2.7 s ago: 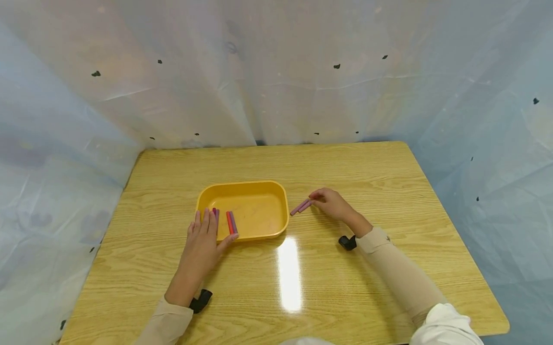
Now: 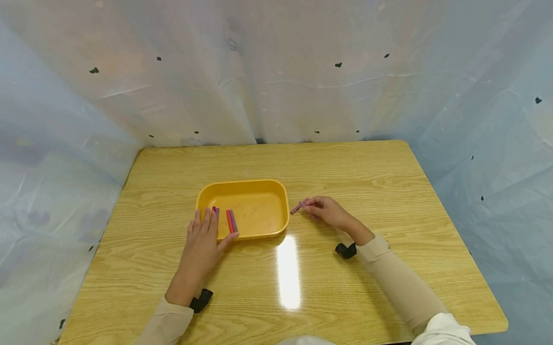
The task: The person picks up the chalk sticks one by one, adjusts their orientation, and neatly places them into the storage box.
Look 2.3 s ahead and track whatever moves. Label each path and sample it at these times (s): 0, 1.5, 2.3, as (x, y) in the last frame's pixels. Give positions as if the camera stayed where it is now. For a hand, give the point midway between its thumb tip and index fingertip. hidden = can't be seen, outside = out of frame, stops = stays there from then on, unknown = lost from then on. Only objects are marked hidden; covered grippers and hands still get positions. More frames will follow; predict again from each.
pinkish-purple chalk stick: (304, 204) (304, 199) (284, 206)
right hand: (302, 208) (298, 194) (277, 199)

